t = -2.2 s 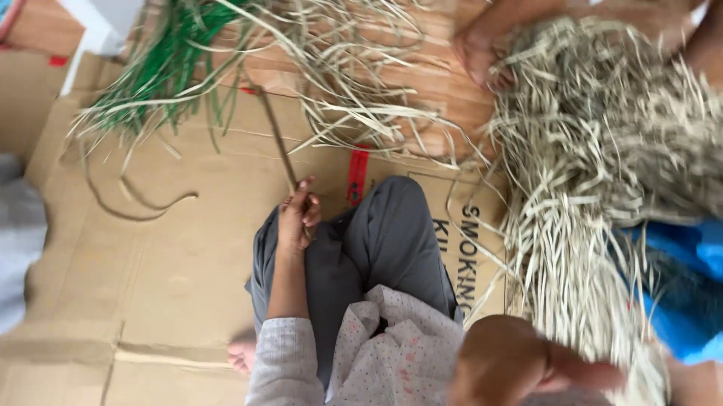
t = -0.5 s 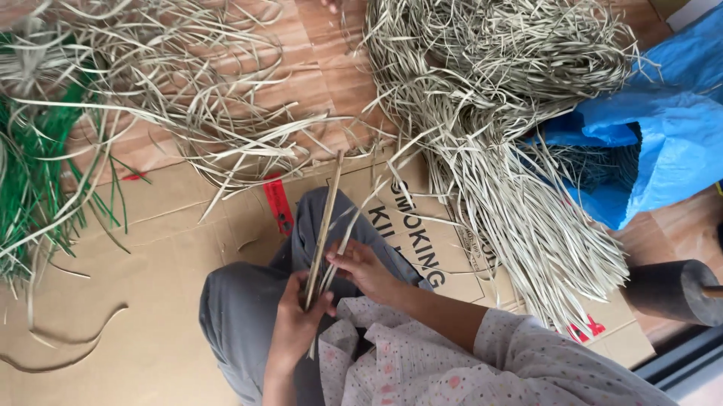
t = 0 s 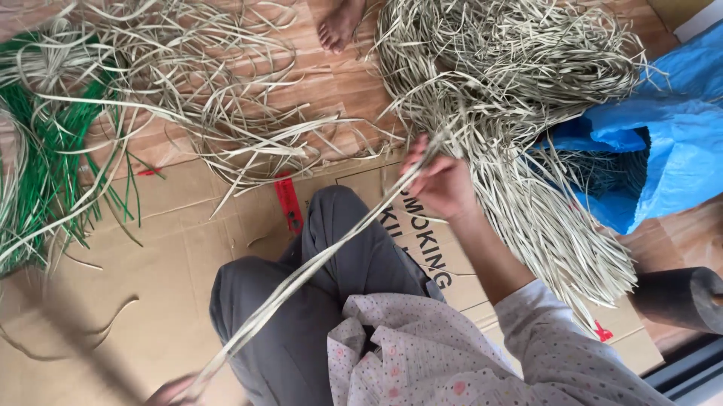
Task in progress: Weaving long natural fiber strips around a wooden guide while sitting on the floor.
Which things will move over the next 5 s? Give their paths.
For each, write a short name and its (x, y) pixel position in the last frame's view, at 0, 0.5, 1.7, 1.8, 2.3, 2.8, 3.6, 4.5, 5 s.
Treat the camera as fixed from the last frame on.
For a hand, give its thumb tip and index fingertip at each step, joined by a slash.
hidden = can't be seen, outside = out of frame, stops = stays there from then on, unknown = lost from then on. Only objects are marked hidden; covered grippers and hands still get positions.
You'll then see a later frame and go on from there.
flat wooden stick: (85, 344) hidden (40, 111) outside (225, 168) (118, 48) (237, 188) (233, 188) (274, 190)
small bunch of pale fiber strips: (311, 268) (328, 244) (181, 236) (125, 192) (245, 227) (245, 185) (181, 259) (191, 275) (211, 272)
left hand: (191, 383)/(203, 365) (249, 362)/(252, 375) (135, 183)/(130, 190) (35, 130)/(5, 94) (262, 216)/(265, 210) (143, 157)/(110, 161) (273, 245)/(286, 255) (281, 242)/(296, 253) (296, 242)/(313, 257)
right hand: (426, 173)/(429, 144) (446, 184)/(447, 183) unknown

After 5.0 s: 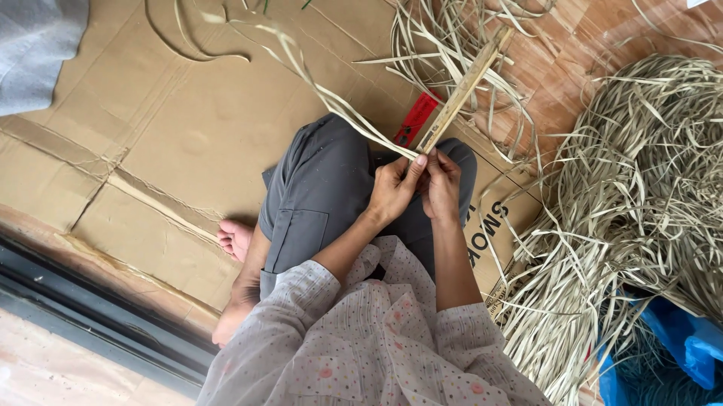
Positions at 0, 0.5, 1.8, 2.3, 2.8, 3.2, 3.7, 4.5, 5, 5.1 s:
flat wooden stick: (458, 99) (454, 90) (388, 78) (402, 70) (392, 77) (421, 93) (483, 108) (506, 117) (382, 114) (389, 123)
small bunch of pale fiber strips: (337, 104) (348, 107) (327, 109) (365, 81) (345, 93) (355, 104) (354, 115) (351, 130) (367, 100) (378, 87)
left hand: (423, 157)/(415, 182) (420, 153)/(409, 180) (424, 142)/(415, 147) (422, 144)/(414, 146) (421, 144)/(414, 148) (431, 156)/(414, 153) (443, 170)/(425, 191) (448, 186)/(434, 211) (398, 148)/(394, 157) (388, 147)/(404, 166)
right hand: (432, 142)/(419, 156) (417, 128)/(413, 139) (444, 135)/(431, 154) (424, 147)/(417, 153) (423, 148)/(419, 146) (441, 141)/(434, 144) (456, 141)/(431, 165) (461, 111)/(455, 133) (486, 104)/(476, 146) (492, 111)/(483, 151)

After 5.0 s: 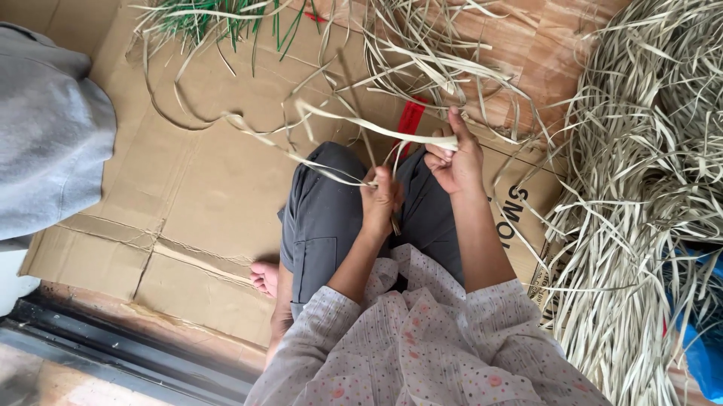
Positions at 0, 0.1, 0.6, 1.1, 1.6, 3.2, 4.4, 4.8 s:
flat wooden stick: (365, 138) (370, 145) (427, 90) (446, 100) (471, 109) (407, 116) (436, 101) (428, 93)
small bunch of pale fiber strips: (345, 130) (350, 116) (329, 163) (325, 172) (352, 130) (340, 125) (332, 123) (328, 143)
left hand: (386, 165)/(389, 172) (375, 167)/(396, 179) (421, 157)/(418, 169) (435, 165)/(430, 189) (440, 181)/(436, 208) (422, 182)/(398, 184) (421, 163)/(420, 178) (420, 165)/(417, 182)
right hand: (452, 104)/(454, 144) (459, 109)/(463, 148) (440, 129)/(436, 162) (441, 131)/(433, 158) (455, 123)/(452, 147) (461, 132)/(455, 132) (446, 136)/(436, 155) (438, 136)/(430, 164)

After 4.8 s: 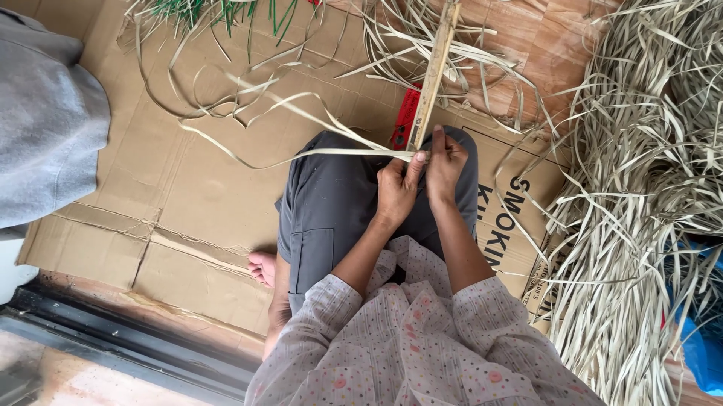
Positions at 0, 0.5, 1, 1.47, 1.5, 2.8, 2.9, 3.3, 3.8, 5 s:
flat wooden stick: (433, 81) (435, 92) (401, 104) (423, 88) (415, 87) (444, 92) (450, 96) (424, 103) (441, 92) (430, 84)
small bunch of pale fiber strips: (328, 133) (325, 146) (360, 150) (343, 123) (338, 122) (333, 147) (340, 140) (336, 132) (333, 148) (323, 135)
left hand: (423, 157)/(419, 174) (421, 166)/(419, 205) (391, 158)/(397, 198) (406, 152)/(401, 195) (399, 149)/(395, 193) (423, 165)/(421, 205) (423, 167)/(418, 207) (421, 168)/(408, 182) (422, 159)/(417, 202) (423, 146)/(413, 171)
right hand: (441, 127)/(433, 155) (453, 120)/(450, 145) (514, 117)/(506, 137) (425, 122)/(410, 146) (425, 122)/(412, 149) (439, 122)/(433, 156) (453, 117)/(445, 151) (448, 113)/(438, 145) (437, 121)/(427, 150) (434, 114)/(428, 150)

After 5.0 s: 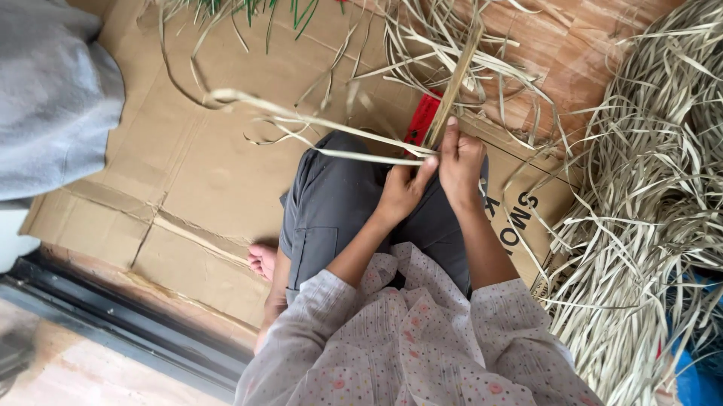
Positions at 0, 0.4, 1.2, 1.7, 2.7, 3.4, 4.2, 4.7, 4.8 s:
flat wooden stick: (452, 92) (459, 86) (377, 120) (402, 112) hidden (397, 62) (435, 65) (365, 107) (363, 80)
small bunch of pale fiber strips: (339, 133) (329, 151) (414, 141) (367, 108) (350, 66) (287, 155) (292, 156) (351, 137) (349, 124)
left hand: (439, 154)/(426, 178) (434, 155)/(433, 171) (372, 132)/(366, 183) (390, 149)/(399, 175) (274, 175)/(283, 178) (406, 137)/(417, 162) (421, 145)/(425, 164) (364, 138)/(373, 169) (370, 139)/(376, 164)
right hand: (453, 123)/(443, 158) (448, 132)/(448, 156) (552, 128)/(542, 142) (485, 99)/(481, 124) (530, 42)/(519, 50) (407, 102)/(406, 136) (419, 119)/(416, 151) (506, 107)/(499, 132) (485, 108)/(480, 132)

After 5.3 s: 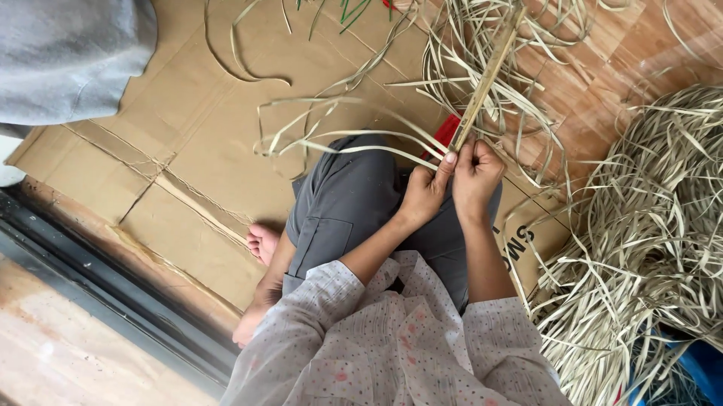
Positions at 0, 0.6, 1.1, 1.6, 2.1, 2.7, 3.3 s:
flat wooden stick: (483, 88) (460, 89) outside (330, 81) (215, 146) (464, 105) (495, 94)
small bunch of pale fiber strips: (345, 130) (395, 140) (440, 82) (404, 119) (398, 109) (353, 144) (340, 141)
left hand: (451, 155)/(445, 188) (429, 140)/(420, 181) (393, 32)/(381, 87) (325, 99)/(312, 97) (220, 147)/(175, 174) (452, 154)/(447, 180) (475, 166)/(455, 184)
right hand: (470, 136)/(461, 166) (530, 159)/(522, 184) (573, 145)/(550, 163) (534, 138)/(522, 153) (565, 80)/(550, 104) (503, 99)/(487, 135) (496, 120)/(486, 142)

